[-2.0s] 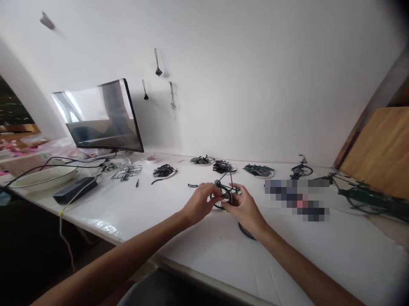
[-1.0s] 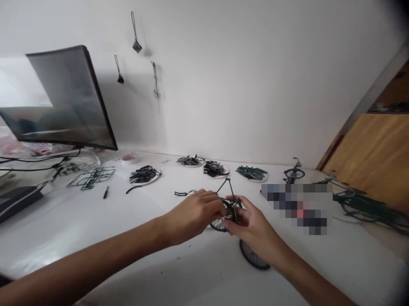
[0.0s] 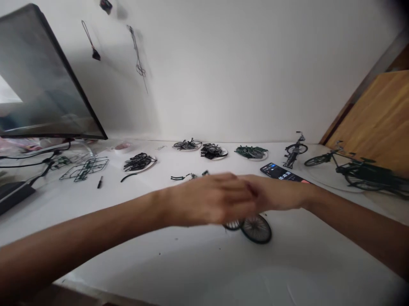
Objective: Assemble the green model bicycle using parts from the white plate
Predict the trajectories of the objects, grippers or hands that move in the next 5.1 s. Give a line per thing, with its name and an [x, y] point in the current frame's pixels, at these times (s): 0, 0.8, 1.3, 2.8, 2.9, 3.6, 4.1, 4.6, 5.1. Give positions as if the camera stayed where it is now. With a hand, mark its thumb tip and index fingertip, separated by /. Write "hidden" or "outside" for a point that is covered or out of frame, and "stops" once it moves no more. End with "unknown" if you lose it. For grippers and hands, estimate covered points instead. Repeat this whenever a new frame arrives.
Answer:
green model bicycle frame with rear wheel: [234, 221] [232, 187] [231, 190] [230, 198] [231, 199] [231, 200] [228, 200] [230, 200] [230, 192]
left hand: [249, 212]/[249, 222] [226, 192]/[228, 188] [228, 205]/[226, 209] [225, 206]/[230, 207] [225, 207]/[230, 209] [227, 206]/[230, 208] [226, 204]/[228, 205] [226, 200]/[227, 201] [227, 189]/[223, 188]
right hand: [241, 213]/[224, 196] [235, 180]/[231, 188] [227, 187]/[231, 201] [233, 197]/[233, 198] [234, 196]/[233, 198] [231, 195]/[229, 192] [236, 205]/[232, 198] [236, 199]/[230, 202] [247, 180]/[250, 166]

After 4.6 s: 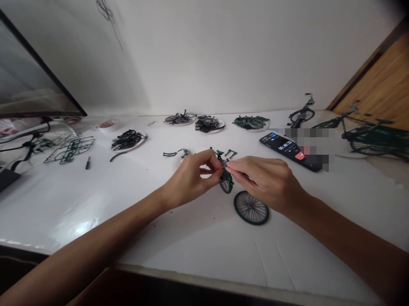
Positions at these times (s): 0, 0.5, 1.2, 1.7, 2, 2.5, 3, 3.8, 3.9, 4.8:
green model bicycle frame with rear wheel: [225, 173] [225, 164] [232, 163] [235, 163] [237, 160] [235, 162] [243, 155] [238, 158] stops
left hand: [221, 172]/[222, 173] [221, 160]/[217, 160] [215, 152]/[212, 154] [217, 157]/[221, 160] [218, 165]/[223, 153] [219, 157]/[218, 151] [226, 176]/[224, 171] [214, 160]/[220, 157] [214, 160]/[219, 157] [219, 169]/[226, 172]
right hand: [232, 171]/[226, 175] [244, 150]/[249, 133] [246, 159]/[226, 151] [231, 164]/[228, 162] [232, 167]/[232, 165] [229, 162]/[226, 161] [239, 148]/[238, 153] [230, 159]/[230, 154] [231, 158]/[232, 152] [233, 154]/[235, 152]

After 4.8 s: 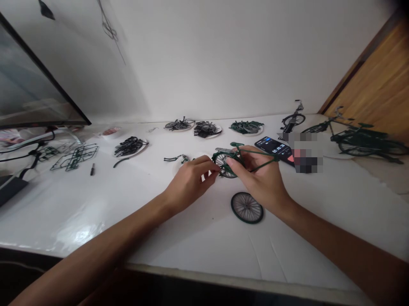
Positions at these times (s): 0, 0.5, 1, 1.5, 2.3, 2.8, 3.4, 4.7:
left hand: [216, 173]/[222, 175] [218, 174]/[223, 176] [209, 169]/[211, 168] [219, 174]/[214, 171] [219, 164]/[218, 164] [218, 158]/[215, 160] [220, 162]/[209, 151] [221, 163]/[210, 153]
right hand: [228, 159]/[229, 157] [227, 159]/[228, 161] [226, 161]/[226, 160] [227, 162]/[228, 158] [224, 163]/[221, 152] [226, 161]/[222, 159] [228, 162]/[223, 165] [228, 158]/[239, 154]

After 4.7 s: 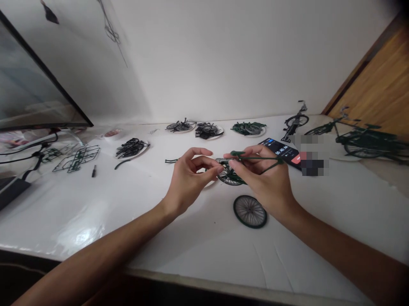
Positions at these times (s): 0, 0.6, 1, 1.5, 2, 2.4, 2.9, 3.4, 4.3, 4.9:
green model bicycle frame with rear wheel: [238, 167] [237, 167] [237, 166] [236, 167] [235, 168] [235, 169] [234, 170] [234, 177] [242, 169] [232, 165]
left hand: [223, 166]/[212, 155] [223, 167]/[213, 156] [222, 170]/[219, 161] [223, 172]/[219, 163] [223, 174]/[221, 166] [222, 173]/[219, 164] [223, 174]/[225, 169] [223, 175]/[225, 179] [229, 177]/[231, 157] [222, 166]/[222, 155]
right hand: [230, 161]/[241, 156] [229, 163]/[242, 157] [228, 164]/[239, 157] [227, 165]/[237, 159] [226, 167]/[236, 159] [226, 168]/[236, 160] [225, 169]/[235, 157] [225, 167]/[231, 147] [236, 148]/[244, 143] [225, 165]/[224, 166]

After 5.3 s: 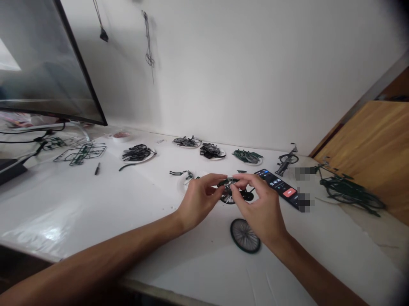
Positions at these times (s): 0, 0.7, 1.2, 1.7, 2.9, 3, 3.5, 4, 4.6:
left hand: [227, 188]/[230, 179] [225, 187]/[229, 178] [225, 188]/[229, 177] [225, 189]/[228, 175] [222, 186]/[229, 176] [224, 187]/[226, 176] [230, 194]/[222, 187] [222, 191]/[224, 193] [225, 193]/[219, 193]
right hand: [234, 185]/[233, 176] [234, 185]/[231, 178] [233, 185]/[230, 179] [233, 185]/[234, 184] [239, 190]/[238, 184] [240, 189]/[239, 184] [239, 194]/[233, 189] [238, 197]/[232, 194] [239, 194]/[233, 191]

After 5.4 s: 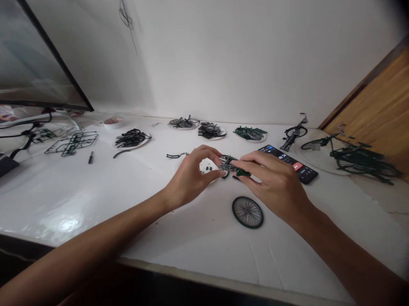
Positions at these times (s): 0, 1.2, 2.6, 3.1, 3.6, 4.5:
green model bicycle frame with rear wheel: [235, 170] [240, 170] [235, 175] [233, 187] [233, 196] [233, 199]
left hand: [223, 172]/[220, 167] [230, 172]/[226, 169] [228, 172]/[229, 161] [220, 164]/[227, 160] [222, 169]/[234, 176] [228, 181]/[234, 181]
right hand: [242, 171]/[233, 166] [236, 174]/[233, 168] [235, 173]/[236, 179] [236, 172]/[230, 171] [237, 181]/[229, 180] [236, 188]/[231, 192]

